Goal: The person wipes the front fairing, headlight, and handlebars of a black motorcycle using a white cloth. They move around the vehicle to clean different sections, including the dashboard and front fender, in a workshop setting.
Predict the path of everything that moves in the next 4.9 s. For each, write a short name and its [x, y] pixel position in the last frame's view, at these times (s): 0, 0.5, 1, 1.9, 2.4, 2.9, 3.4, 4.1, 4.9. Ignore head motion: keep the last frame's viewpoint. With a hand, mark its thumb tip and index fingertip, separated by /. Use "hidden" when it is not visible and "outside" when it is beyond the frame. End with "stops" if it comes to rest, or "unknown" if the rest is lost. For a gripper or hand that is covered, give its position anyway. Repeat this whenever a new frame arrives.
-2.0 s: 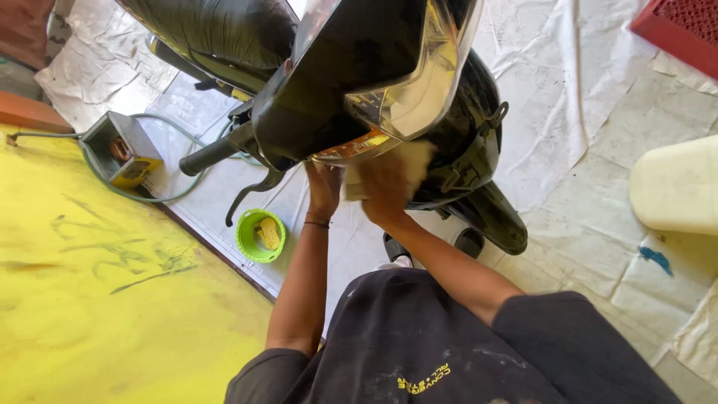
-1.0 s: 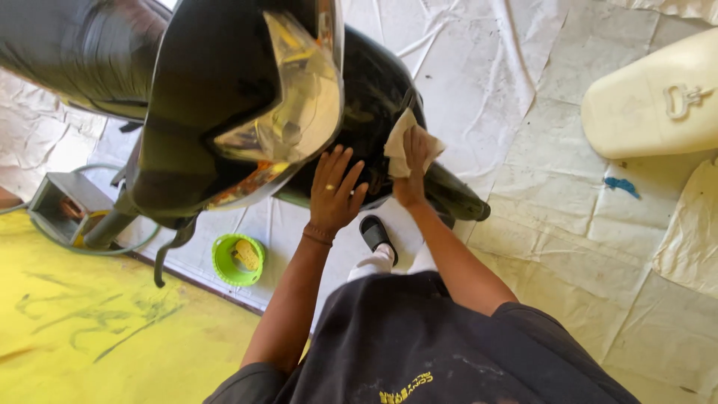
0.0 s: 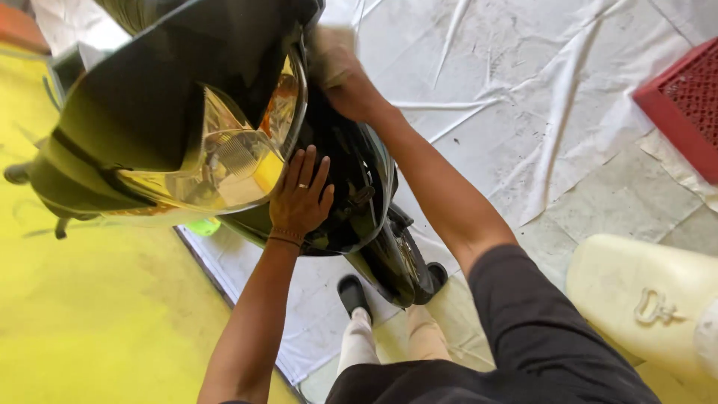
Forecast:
off-white cleaning cloth: [332, 52] [400, 227] [320, 98] [333, 133] [274, 227] [191, 251] [252, 234] [338, 302] [375, 244]
left hand: [331, 183]/[326, 155] [343, 186]/[327, 153] [333, 198]/[316, 162] [261, 236]/[227, 218] [246, 254]/[227, 224] [179, 245]/[207, 245] [277, 242]/[277, 219] [324, 288]/[329, 282] [298, 238]/[290, 220]
right hand: [331, 76]/[315, 70] [395, 228]/[391, 208] [303, 111]/[296, 88] [287, 166]/[291, 123] [291, 244]/[258, 213] [251, 239]/[251, 218] [295, 234]/[297, 203] [355, 311]/[343, 286] [374, 245]/[380, 242]

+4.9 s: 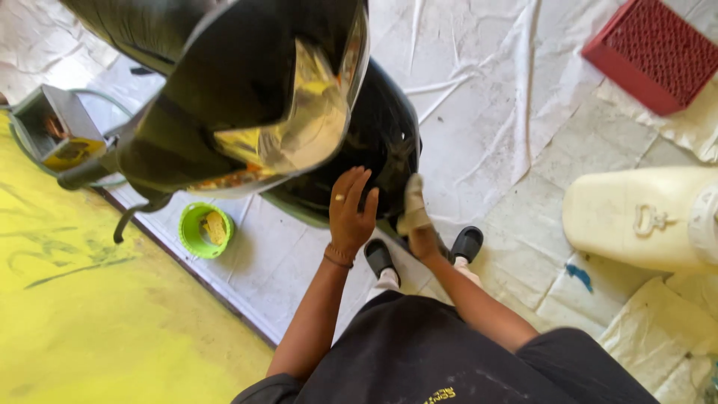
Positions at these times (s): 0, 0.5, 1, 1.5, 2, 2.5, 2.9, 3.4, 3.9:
off-white cleaning cloth: [413, 206] [356, 57] [429, 122] [370, 90] [432, 127] [441, 116] [425, 99] outside outside
left hand: [378, 186]/[371, 167] [396, 109]/[366, 69] [393, 96]/[370, 66] [392, 100]/[371, 77] [389, 92]/[367, 69] [391, 88]/[368, 79] [402, 75]/[367, 48] [390, 80]/[363, 60] [388, 88]/[357, 73]
right hand: [413, 207]/[416, 205] [377, 69]/[364, 51] [421, 129]/[425, 133] [366, 90]/[367, 100] [436, 122]/[425, 128] [456, 109]/[445, 114] [426, 99]/[423, 101] outside outside

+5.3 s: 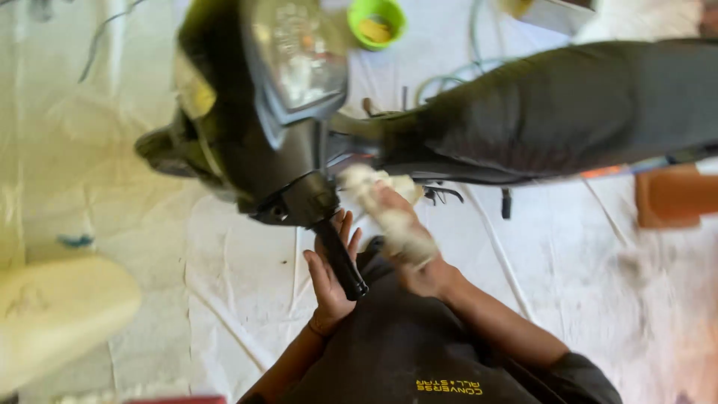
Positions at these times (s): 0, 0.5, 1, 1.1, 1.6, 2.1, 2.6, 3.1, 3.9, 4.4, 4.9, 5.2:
off-white cleaning cloth: [387, 211] [384, 233] [357, 238] [357, 232] [351, 243] [411, 120] [324, 172] [304, 23] [358, 11] [323, 161] [266, 113] [357, 139]
left hand: [309, 253]/[326, 220] [315, 221]/[325, 201] [286, 303]/[282, 261] [291, 296]/[285, 260] [329, 242]/[287, 240] [320, 246]/[298, 226] [305, 256]/[281, 235] [283, 177]/[224, 162] [239, 180]/[184, 133] [204, 148]/[169, 103] [187, 171]/[152, 111] [212, 94]/[198, 54]
right hand: [400, 258]/[380, 239] [404, 216]/[397, 224] [377, 264]/[354, 264] [375, 238]/[364, 234] [346, 205]/[333, 226] [428, 134]/[421, 124] [346, 196]/[325, 181] [308, 60]/[301, 46] [373, 32]/[367, 19] [347, 175]/[325, 161] [291, 165]/[247, 146] [366, 102]/[347, 108]

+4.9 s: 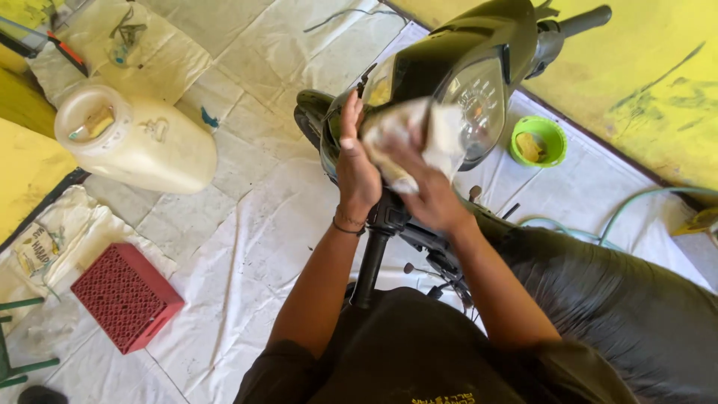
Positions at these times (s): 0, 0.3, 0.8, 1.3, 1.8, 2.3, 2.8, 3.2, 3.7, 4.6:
off-white cleaning cloth: [415, 141] [455, 208] [468, 112] [577, 117] [514, 62] [456, 164] [512, 42] [461, 29] [408, 124] [370, 212]
black motorcycle handlebar with headlight: [449, 90] [449, 90] [451, 83] [440, 89] [433, 99] [441, 91] [434, 102] [428, 120] stops
left hand: [347, 135]/[356, 88] [398, 105]/[408, 77] [415, 110]/[409, 75] [472, 59]/[450, 31] [469, 66]/[456, 38] [475, 65]/[459, 46] [459, 78]/[450, 45] [387, 56]/[370, 23] [328, 153]/[340, 118] [296, 167]/[321, 156]
right hand: [399, 185]/[386, 150] [486, 189]/[466, 183] [436, 154]/[431, 117] [600, 120]/[553, 122] [484, 83]/[496, 37] [449, 188]/[434, 162] [473, 68]/[476, 26] [417, 51]/[423, 45] [381, 161]/[368, 133] [347, 216]/[359, 183]

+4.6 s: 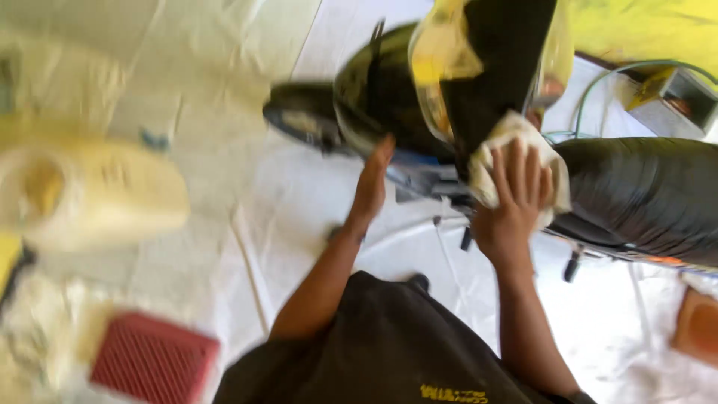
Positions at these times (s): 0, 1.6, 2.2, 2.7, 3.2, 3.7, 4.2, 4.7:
off-white cleaning cloth: [518, 171] hidden hidden [520, 182] [511, 175] [414, 201] [375, 234] [430, 168]
left hand: [380, 152]/[390, 130] [317, 341]/[310, 349] [287, 348]/[302, 349] [299, 187]/[302, 177] [345, 153]/[352, 153] [510, 115]/[518, 97] unknown

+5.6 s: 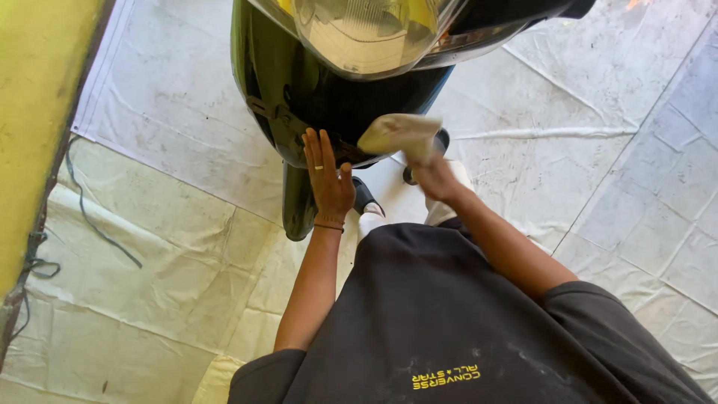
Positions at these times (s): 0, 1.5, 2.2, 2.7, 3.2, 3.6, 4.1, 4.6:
off-white cleaning cloth: [399, 136] [358, 196] [322, 176] [347, 227] [364, 250] [383, 231] [260, 67] [214, 9]
left hand: [351, 164]/[324, 129] [368, 213]/[360, 194] [352, 167]/[324, 164] [347, 224]/[347, 217] [303, 183]/[288, 156] [309, 155]/[296, 109] [190, 53]/[202, 33] [203, 5]/[221, 20]
right hand: [415, 147]/[399, 138] [363, 207]/[364, 192] [336, 172]/[322, 137] [370, 220]/[358, 199] [378, 254]/[373, 241] [383, 225]/[395, 218] [215, 55]/[240, 30] [199, 15]/[234, 2]

